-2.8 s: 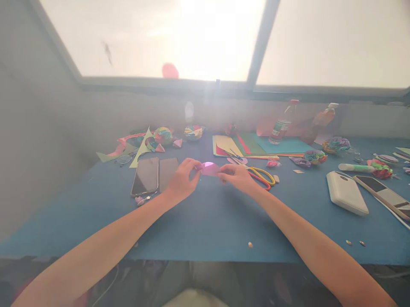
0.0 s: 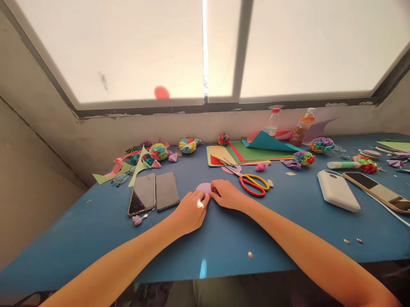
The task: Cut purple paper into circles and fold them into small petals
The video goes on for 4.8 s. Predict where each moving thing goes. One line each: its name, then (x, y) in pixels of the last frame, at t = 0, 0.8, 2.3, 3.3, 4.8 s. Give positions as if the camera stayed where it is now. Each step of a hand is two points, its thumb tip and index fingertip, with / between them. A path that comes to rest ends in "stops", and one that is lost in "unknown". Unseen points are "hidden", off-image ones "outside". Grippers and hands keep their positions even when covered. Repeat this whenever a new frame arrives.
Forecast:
left hand: (204, 205)/(210, 197) (197, 196)/(203, 186) (202, 189)/(204, 184) (202, 189)/(206, 198) (211, 204)/(206, 210)
right hand: (212, 193)/(212, 193) (212, 194)/(211, 197) (208, 189)/(208, 191) (210, 190)/(209, 192) (214, 177)/(218, 191)

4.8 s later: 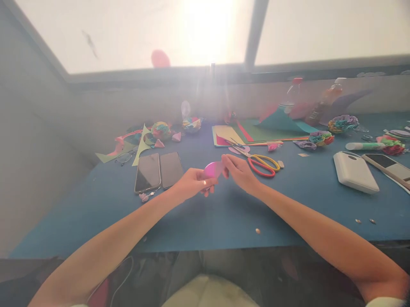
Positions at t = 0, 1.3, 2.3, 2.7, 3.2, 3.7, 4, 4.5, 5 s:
left hand: (219, 183)/(214, 189) (210, 166)/(207, 169) (213, 168)/(210, 174) (211, 171)/(211, 175) (208, 170)/(208, 178) (203, 158)/(204, 166) (207, 166)/(209, 170) (219, 177)/(216, 187) (205, 162)/(210, 176)
right hand: (223, 155)/(227, 170) (221, 158)/(220, 164) (227, 167)/(225, 175) (215, 166)/(214, 171) (217, 168)/(215, 173) (215, 166)/(213, 169) (217, 163)/(217, 170) (214, 171)/(218, 179) (213, 168)/(214, 172)

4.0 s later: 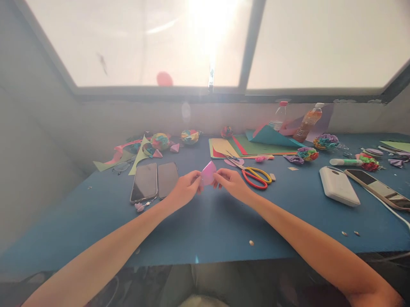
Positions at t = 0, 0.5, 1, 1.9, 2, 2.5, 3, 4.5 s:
purple paper circle: (208, 175) (205, 180) (204, 176) (207, 183) (206, 182) (207, 184) (208, 182) (212, 181)
left hand: (203, 177)/(205, 181) (214, 187)/(211, 198) (202, 173)/(206, 186) (207, 178)/(207, 181) (206, 177)/(207, 180) (207, 180)/(206, 180) (200, 178)/(207, 174) (206, 178)/(206, 188)
right hand: (212, 175)/(213, 181) (210, 182)/(213, 189) (209, 179)/(210, 183) (220, 181)/(206, 179) (219, 183)/(207, 178) (212, 180)/(208, 182) (214, 177)/(210, 181) (221, 176)/(209, 176)

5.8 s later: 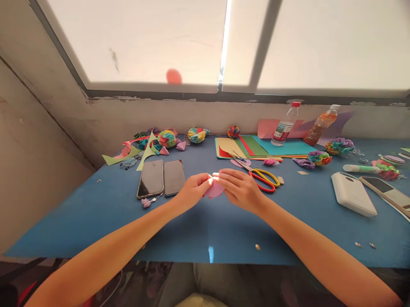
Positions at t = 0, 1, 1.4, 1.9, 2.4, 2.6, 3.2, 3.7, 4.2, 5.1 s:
left hand: (215, 180)/(212, 189) (216, 186)/(213, 196) (215, 189)/(213, 196) (215, 188)/(217, 195) (208, 182)/(211, 187) (204, 182)/(210, 188) (206, 178)/(211, 183) (212, 177)/(214, 183) stops
right hand: (223, 185)/(214, 183) (227, 182)/(214, 183) (221, 187)/(214, 187) (223, 181)/(220, 185) (223, 176)/(217, 179) (220, 178)/(217, 179) (219, 178)/(217, 182) (219, 180)/(216, 180) (221, 178)/(218, 178) (217, 180)/(218, 182)

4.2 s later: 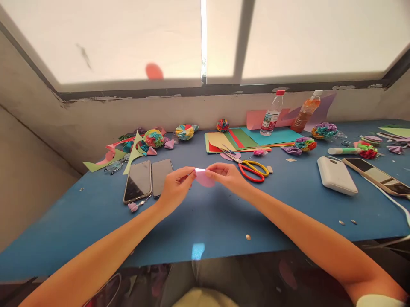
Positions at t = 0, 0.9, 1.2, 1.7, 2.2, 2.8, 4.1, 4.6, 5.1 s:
purple paper circle: (205, 177) (205, 180) (205, 181) (205, 181) (200, 178) (209, 177) (201, 171) (201, 165) (203, 162)
left hand: (197, 173)/(201, 175) (200, 175)/(200, 177) (198, 176)/(201, 177) (199, 176)/(202, 177) (195, 172)/(195, 173) (197, 183)/(206, 181) (198, 176)/(202, 182) (199, 179)/(202, 175) (202, 177)/(204, 170)
right hand: (206, 174)/(204, 175) (203, 176)/(205, 179) (204, 176)/(202, 178) (203, 176)/(204, 179) (205, 173)/(203, 171) (218, 180)/(204, 174) (204, 178)/(201, 181) (204, 181)/(200, 179) (206, 182)/(197, 174)

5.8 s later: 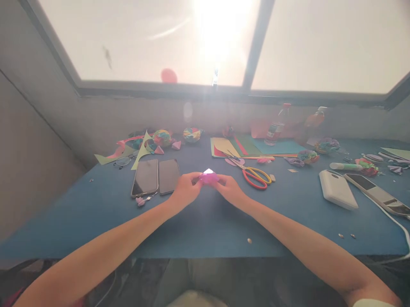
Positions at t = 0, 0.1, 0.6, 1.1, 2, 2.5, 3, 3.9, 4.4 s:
left hand: (206, 178)/(209, 182) (206, 178)/(209, 183) (208, 183)/(203, 191) (209, 183)/(204, 191) (207, 182)/(208, 190) (199, 175)/(206, 174) (205, 174)/(206, 176) stops
right hand: (209, 179)/(209, 186) (209, 179)/(209, 188) (210, 178)/(212, 186) (213, 177)/(210, 182) (215, 182)/(206, 175) (212, 182)/(202, 178) (208, 181)/(205, 182) (209, 180)/(205, 181) (207, 185)/(213, 169)

